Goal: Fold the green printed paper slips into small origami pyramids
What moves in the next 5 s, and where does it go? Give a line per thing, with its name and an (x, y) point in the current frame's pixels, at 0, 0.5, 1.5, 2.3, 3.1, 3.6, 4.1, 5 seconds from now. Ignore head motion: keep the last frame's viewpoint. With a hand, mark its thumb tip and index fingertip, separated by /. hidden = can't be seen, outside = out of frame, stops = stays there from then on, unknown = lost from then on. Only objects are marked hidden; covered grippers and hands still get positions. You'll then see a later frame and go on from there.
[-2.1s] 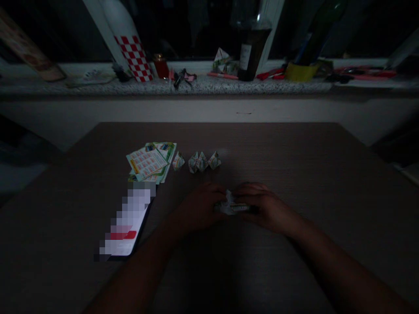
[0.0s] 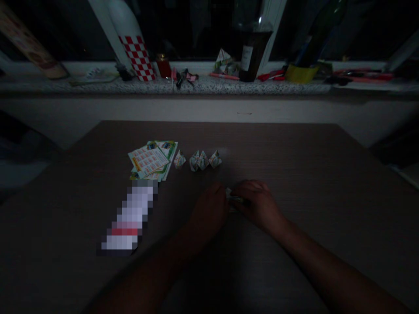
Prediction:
left hand: (225, 201)/(228, 201) (227, 200)/(227, 200) (208, 203)/(207, 203) (226, 203)/(222, 193) (231, 206)/(228, 192) (235, 200)/(234, 196) (238, 200)/(236, 198) (239, 201)/(236, 199)
right hand: (232, 204)/(230, 197) (243, 202)/(233, 195) (243, 202)/(233, 193) (245, 203)/(233, 191) (237, 206)/(229, 188) (238, 199)/(239, 185) (241, 198)/(243, 181) (245, 199)/(240, 202)

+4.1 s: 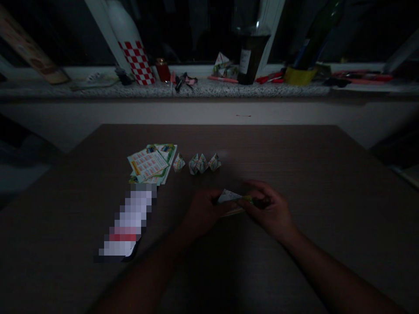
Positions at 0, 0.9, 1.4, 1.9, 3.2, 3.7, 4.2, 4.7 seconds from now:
folded green printed paper slip: (230, 201) (228, 204) (230, 209) (228, 207) (230, 209) (243, 200) stops
left hand: (238, 204)/(236, 202) (238, 205)/(236, 204) (241, 210)/(238, 207) (238, 207)/(235, 203) (240, 210)/(238, 207) (233, 198)/(234, 203) (229, 194)/(229, 193) (230, 196)/(231, 203)
right hand: (241, 202)/(243, 185) (244, 203)/(240, 207) (244, 204)/(252, 225) (255, 192)/(251, 207) (245, 203)/(246, 210) (242, 201)/(241, 206) (245, 199)/(242, 202) (243, 201)/(241, 206)

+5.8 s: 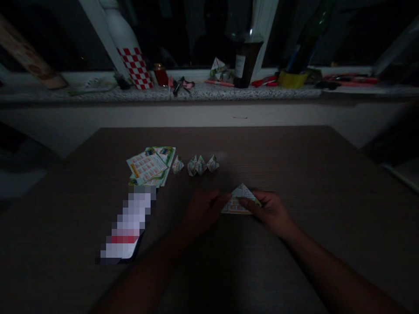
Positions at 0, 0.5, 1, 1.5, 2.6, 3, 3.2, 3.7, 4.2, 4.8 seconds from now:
folded green printed paper slip: (241, 201) (242, 201) (231, 199) stops
left hand: (230, 195)/(219, 211) (227, 191)/(226, 209) (221, 203)/(223, 198) (219, 212)/(222, 200) (223, 207)/(221, 209) (223, 202)/(223, 203) stops
right hand: (241, 201)/(235, 203) (256, 190)/(243, 186) (241, 195)/(237, 198) (241, 210)/(238, 199) (238, 211)/(231, 207) (239, 205)/(231, 204) (240, 205)/(232, 204) (239, 204)/(232, 206) (239, 205)/(228, 191) (232, 203)/(233, 195)

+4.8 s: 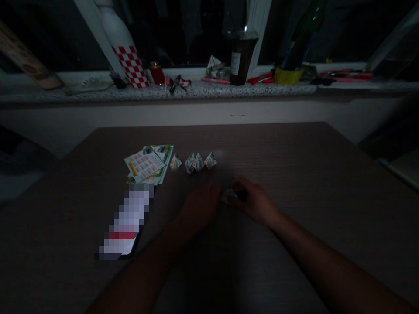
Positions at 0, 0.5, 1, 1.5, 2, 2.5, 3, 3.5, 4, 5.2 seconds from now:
folded green printed paper slip: (229, 196) (238, 187) (237, 191) (236, 195) (236, 197) (234, 201) (234, 201) (237, 195) (237, 197) (242, 191)
left hand: (219, 195)/(220, 197) (228, 190)/(223, 182) (232, 196)/(231, 197) (232, 196)/(231, 200) (231, 196)/(228, 202) (223, 189)/(221, 194) (219, 187)/(220, 197) (228, 192)/(226, 200) (233, 199)/(230, 203) (236, 214)/(233, 199)
right hand: (229, 199)/(230, 190) (238, 187)/(249, 184) (234, 192)/(249, 191) (233, 198)/(242, 188) (232, 198)/(239, 186) (230, 204)/(237, 188) (229, 204)/(236, 188) (235, 198)/(242, 184) (233, 199)/(239, 186) (239, 193)/(246, 179)

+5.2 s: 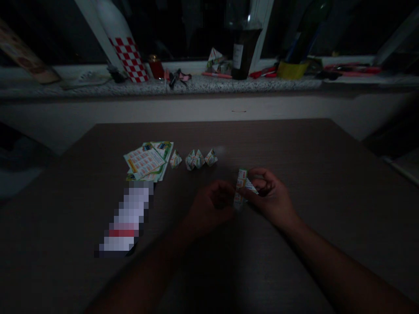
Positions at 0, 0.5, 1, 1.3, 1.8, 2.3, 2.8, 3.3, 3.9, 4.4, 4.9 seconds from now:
folded green printed paper slip: (244, 188) (242, 195) (238, 191) (241, 192) (242, 193) (241, 192) (242, 191) (240, 188) (240, 188) (234, 187) (227, 191)
left hand: (237, 212)/(234, 196) (230, 195)/(233, 187) (230, 195)/(229, 187) (231, 195)/(231, 197) (231, 195)/(227, 208) (229, 192)/(218, 208) (228, 191)/(223, 208) (228, 189)/(224, 205) (228, 190)/(223, 209) (232, 191)/(233, 202) (233, 193)/(234, 200)
right hand: (240, 190)/(247, 176) (237, 196)/(236, 192) (238, 196)/(236, 194) (239, 196)/(238, 197) (239, 198)/(240, 198) (238, 195)/(237, 187) (238, 194)/(239, 180) (240, 191)/(242, 174) (241, 190)/(244, 173) (241, 190)/(243, 175) (240, 191)/(241, 180)

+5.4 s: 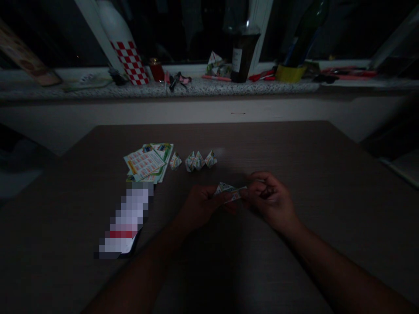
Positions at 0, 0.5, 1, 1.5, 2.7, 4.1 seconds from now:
folded green printed paper slip: (227, 193) (225, 192) (229, 197) (226, 192) (231, 180) (228, 184)
left hand: (233, 195)/(233, 203) (232, 193)/(233, 200) (239, 200)/(237, 210) (232, 194)/(233, 200) (219, 185)/(217, 180) (223, 190)/(217, 182)
right hand: (243, 192)/(247, 182) (240, 193)/(237, 191) (243, 198)/(249, 213) (253, 186)/(253, 214) (244, 186)/(242, 189) (239, 190)/(240, 195)

